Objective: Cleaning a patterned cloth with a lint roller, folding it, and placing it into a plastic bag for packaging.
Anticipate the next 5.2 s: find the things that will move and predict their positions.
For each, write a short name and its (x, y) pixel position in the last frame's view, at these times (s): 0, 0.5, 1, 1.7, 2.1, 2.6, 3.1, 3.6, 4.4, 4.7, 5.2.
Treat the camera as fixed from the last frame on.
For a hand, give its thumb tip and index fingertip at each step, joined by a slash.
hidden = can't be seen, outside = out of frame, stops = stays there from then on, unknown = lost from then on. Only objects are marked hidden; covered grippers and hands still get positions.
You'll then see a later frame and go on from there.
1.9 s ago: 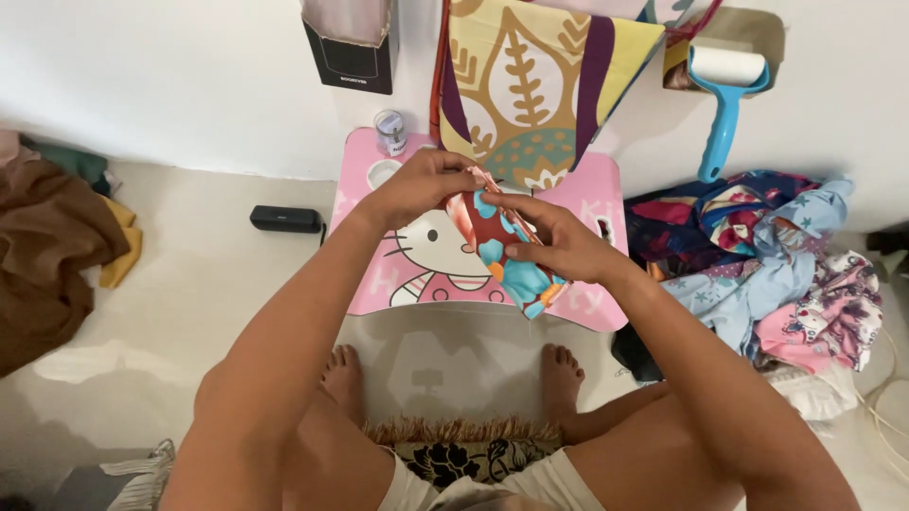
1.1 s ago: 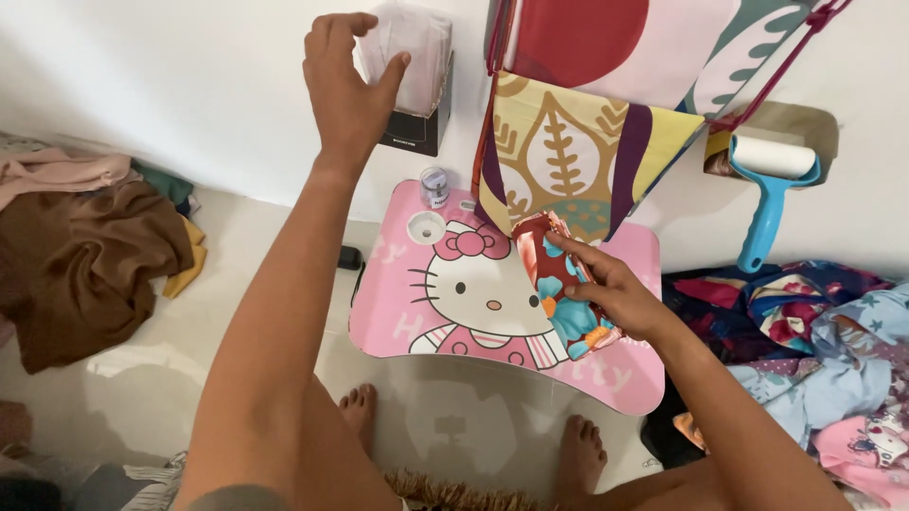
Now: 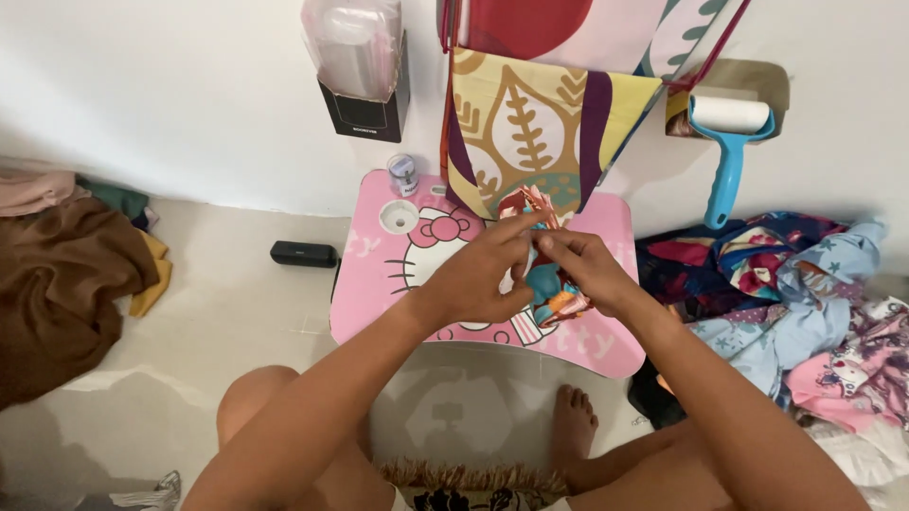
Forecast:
folded maroon floral cloth: (547, 270) (534, 285) (540, 257) (575, 254) (549, 268) (550, 284) (572, 273) (558, 292) (547, 278) (531, 276) (586, 252)
clear plastic bag: (508, 270) (496, 306) (495, 279) (499, 225) (500, 211) (496, 264) (515, 263) (505, 283) (517, 292) (500, 285) (465, 230)
left hand: (521, 283)/(512, 277) (528, 298)/(519, 293) (523, 246)/(513, 228) (481, 232)/(475, 232) (478, 218)/(473, 228) (461, 245)/(475, 255) (525, 284)/(506, 232) (505, 257)/(473, 227) (513, 269)/(509, 277) (500, 239)/(513, 257) (433, 215)/(441, 214)
right hand: (547, 248)/(531, 244) (527, 276)/(516, 262) (534, 257)/(533, 251) (576, 238)/(569, 242) (539, 262)/(541, 260) (537, 276)/(541, 277) (560, 272)/(563, 268) (552, 287)/(553, 286) (543, 281)/(547, 272) (518, 301)/(522, 280) (577, 262)/(581, 231)

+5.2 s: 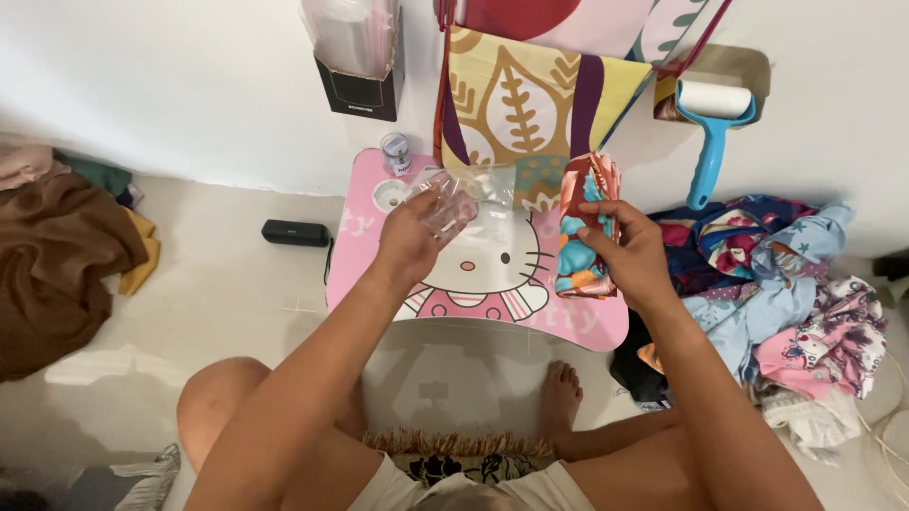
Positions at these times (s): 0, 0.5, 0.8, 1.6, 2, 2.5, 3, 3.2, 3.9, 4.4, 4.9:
folded maroon floral cloth: (587, 227) (530, 295) (496, 310) (500, 306) (481, 287) (496, 273) (478, 275) (481, 273) (472, 273) (461, 268) (466, 247)
clear plastic bag: (466, 203) (467, 243) (467, 233) (477, 232) (471, 213) (486, 200) (441, 217) (450, 228) (466, 266) (469, 266) (481, 260)
left hand: (435, 187)/(442, 186) (427, 223)/(440, 217) (424, 219)/(440, 210) (482, 231)/(486, 246) (450, 222)/(444, 231) (485, 264)/(489, 259) (407, 234)/(456, 226) (429, 237)/(477, 238) (410, 229)/(456, 226) (418, 230)/(460, 224) (420, 235)/(457, 226)
right hand: (578, 236)/(583, 206) (520, 309)/(537, 251) (485, 324)/(499, 270) (492, 323)/(497, 267) (495, 329)/(501, 281) (517, 303)/(521, 268) (506, 317)/(506, 282) (507, 315)/(511, 277) (505, 317)/(505, 285) (483, 316)/(494, 282) (499, 306)/(506, 277)

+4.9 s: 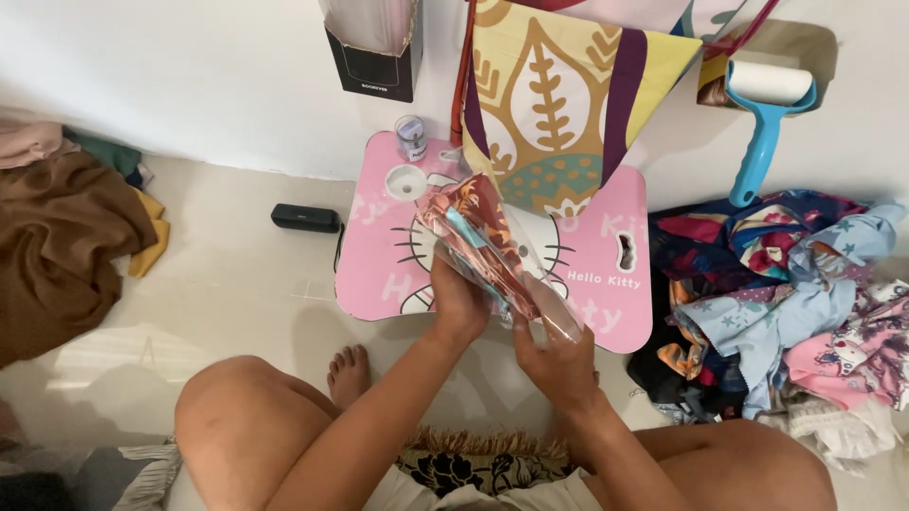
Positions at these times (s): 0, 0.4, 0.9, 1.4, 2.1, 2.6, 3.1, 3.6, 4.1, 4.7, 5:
folded maroon floral cloth: (479, 244) (483, 252) (479, 256) (486, 255) (487, 262) (498, 267) (501, 272) (495, 271) (490, 267) (499, 267) (481, 285)
clear plastic bag: (494, 258) (499, 262) (492, 262) (495, 265) (497, 275) (499, 270) (501, 272) (496, 273) (493, 273) (505, 286) (489, 304)
left hand: (429, 230)/(468, 220) (436, 231)/(475, 224) (433, 215)/(474, 212) (437, 212)/(477, 212) (439, 212)/(479, 217) (446, 203)/(484, 211) (529, 326)/(527, 300) (529, 315)/(524, 314) (538, 316)/(537, 306) (462, 319)/(461, 331) (461, 281)/(472, 295)
right hand: (513, 309)/(522, 279) (523, 310)/(525, 284) (500, 316)/(503, 268) (504, 324)/(478, 287) (500, 333)/(476, 291) (527, 294)/(518, 263) (552, 300)/(540, 300) (537, 304)/(531, 308) (528, 278)/(527, 272) (491, 312)/(480, 281) (484, 338)/(464, 314)

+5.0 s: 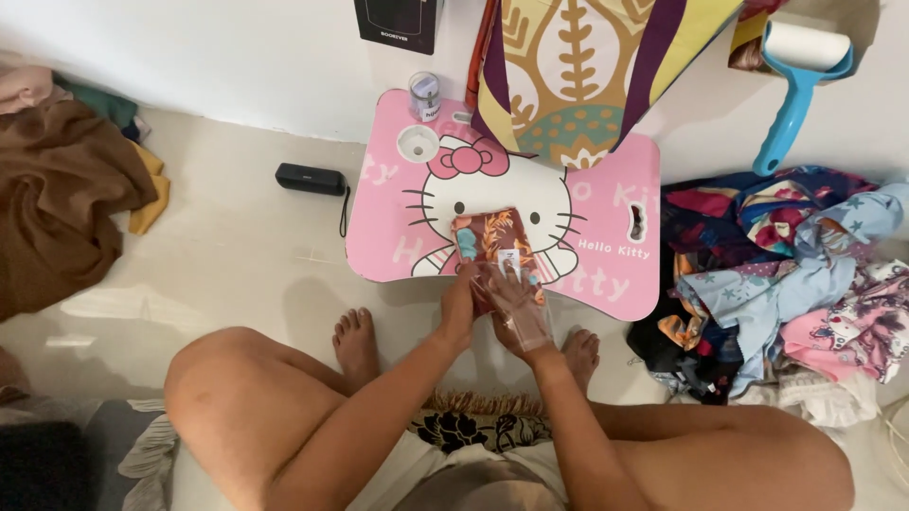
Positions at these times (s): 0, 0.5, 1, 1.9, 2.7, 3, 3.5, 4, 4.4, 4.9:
folded maroon floral cloth: (496, 257) (482, 270) (491, 251) (497, 247) (496, 240) (484, 219) (467, 202) (492, 204) (506, 189) (540, 234)
clear plastic bag: (503, 277) (495, 296) (501, 269) (506, 264) (502, 255) (495, 231) (483, 210) (505, 209) (523, 189) (540, 226)
left hand: (477, 252)/(485, 267) (440, 233)/(480, 247) (450, 229)/(470, 228) (446, 209)/(475, 211) (443, 201)/(471, 202) (422, 184)/(446, 191) (415, 194)/(432, 196) (425, 183)/(438, 200) (446, 208)/(447, 208) (507, 219)/(478, 157)
right hand: (496, 311)/(476, 287) (486, 316)/(460, 286) (492, 313)/(486, 268) (494, 296)/(497, 284) (509, 303)/(472, 272) (530, 305)/(506, 274) (545, 294)/(475, 265) (532, 233)/(532, 226) (565, 220)/(571, 196) (587, 224)/(569, 187)

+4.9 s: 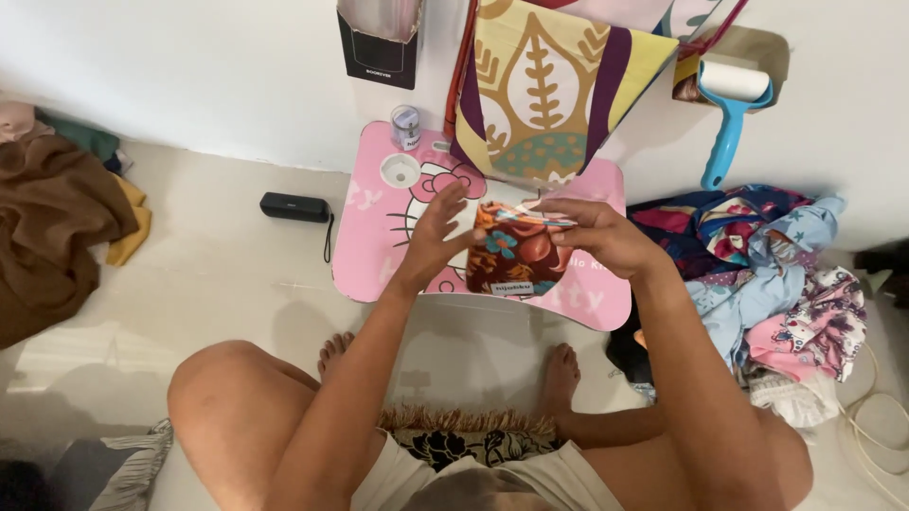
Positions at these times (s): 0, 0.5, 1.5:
folded maroon floral cloth: (517, 248) (512, 222) (497, 252)
clear plastic bag: (517, 241) (512, 219) (496, 271)
left hand: (486, 234)/(459, 181) (483, 234)/(497, 213) (488, 268)/(489, 231)
right hand: (559, 238)/(541, 206) (536, 239)/(525, 224) (491, 248)/(499, 223)

